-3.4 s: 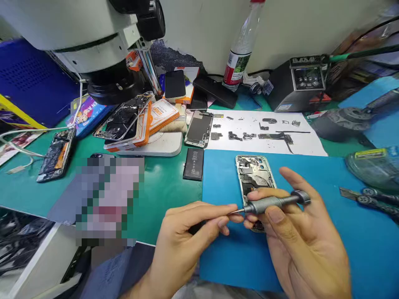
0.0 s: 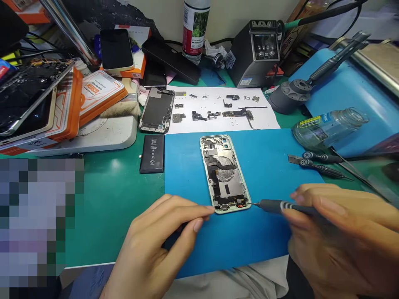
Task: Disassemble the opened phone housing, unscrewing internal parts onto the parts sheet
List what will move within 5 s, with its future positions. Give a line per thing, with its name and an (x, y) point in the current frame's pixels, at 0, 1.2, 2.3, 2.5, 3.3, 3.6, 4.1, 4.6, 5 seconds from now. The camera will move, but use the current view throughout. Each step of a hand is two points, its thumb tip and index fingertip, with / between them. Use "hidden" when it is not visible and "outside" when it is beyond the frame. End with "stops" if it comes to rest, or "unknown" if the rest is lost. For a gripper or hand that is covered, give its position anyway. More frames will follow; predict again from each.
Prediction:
opened phone housing: (224, 174) (229, 176) (215, 166) (215, 166) (215, 166) (215, 166) (215, 166) (218, 165) (221, 166)
gray precision screwdriver with ringed handle: hidden (271, 93) (253, 174) (253, 175) (244, 177) (243, 177) (243, 176) (273, 179) (216, 175)
left hand: (197, 217)/(217, 215) (243, 198)/(243, 153) (205, 202)/(210, 193) (207, 205)/(212, 202) (203, 209)/(214, 205) (205, 209)/(215, 205) (204, 205)/(209, 182) (199, 191)/(183, 155) (188, 194)/(197, 166)

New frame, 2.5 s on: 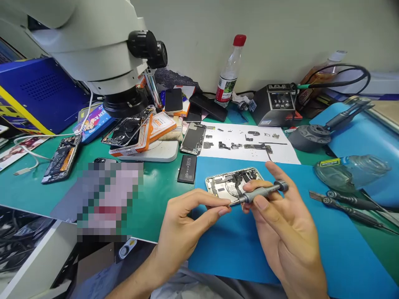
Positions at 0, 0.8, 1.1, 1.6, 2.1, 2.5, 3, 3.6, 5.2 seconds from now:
gray precision screwdriver with ringed handle: (261, 194) (255, 195) (254, 195) (255, 196) (270, 194) (234, 189) (234, 189) (236, 190) hidden
left hand: (227, 208)/(231, 205) (224, 212)/(232, 205) (225, 213)/(233, 206) (225, 210)/(229, 194) (219, 207)/(210, 175) (211, 205)/(221, 183) (212, 205)/(221, 184) (211, 204)/(219, 182) (214, 205)/(219, 181)
right hand: (259, 191)/(267, 163) (253, 190)/(260, 165) (253, 192)/(259, 165) (258, 187)/(257, 165) (248, 194)/(283, 163) (228, 193)/(233, 162) (228, 193)/(234, 161) (231, 194)/(239, 161) unknown

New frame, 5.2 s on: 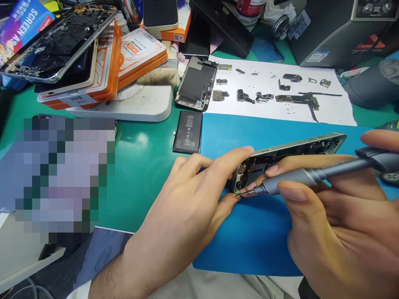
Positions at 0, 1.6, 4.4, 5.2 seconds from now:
opened phone housing: (287, 158) (286, 157) (276, 171) (275, 180)
gray precision screwdriver with ringed handle: hidden (301, 174) (276, 169) (266, 182)
left hand: (234, 187)/(251, 152) (236, 188)/(248, 149) (231, 188)/(258, 160) (231, 196)/(243, 160)

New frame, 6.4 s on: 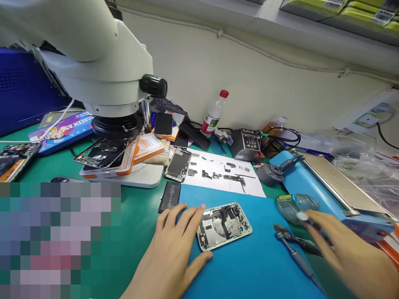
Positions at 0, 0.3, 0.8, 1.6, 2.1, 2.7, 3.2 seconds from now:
opened phone housing: (224, 226) (223, 232) (226, 241) (215, 236) stops
dark gray precision screwdriver with textured grip: (319, 230) (245, 173) (228, 172) (233, 230) (230, 230) stops
left hand: (202, 243)/(205, 206) (194, 249)/(204, 217) (195, 258)/(204, 227) (204, 246)/(212, 234) (203, 248)/(215, 236) (203, 248)/(216, 229) (202, 251)/(217, 231)
right hand: (311, 226)/(295, 213) (242, 173)/(237, 166) (218, 169)/(218, 164) (232, 224)/(240, 199) (232, 224)/(237, 198) (231, 225)/(239, 198) (230, 228)/(237, 199)

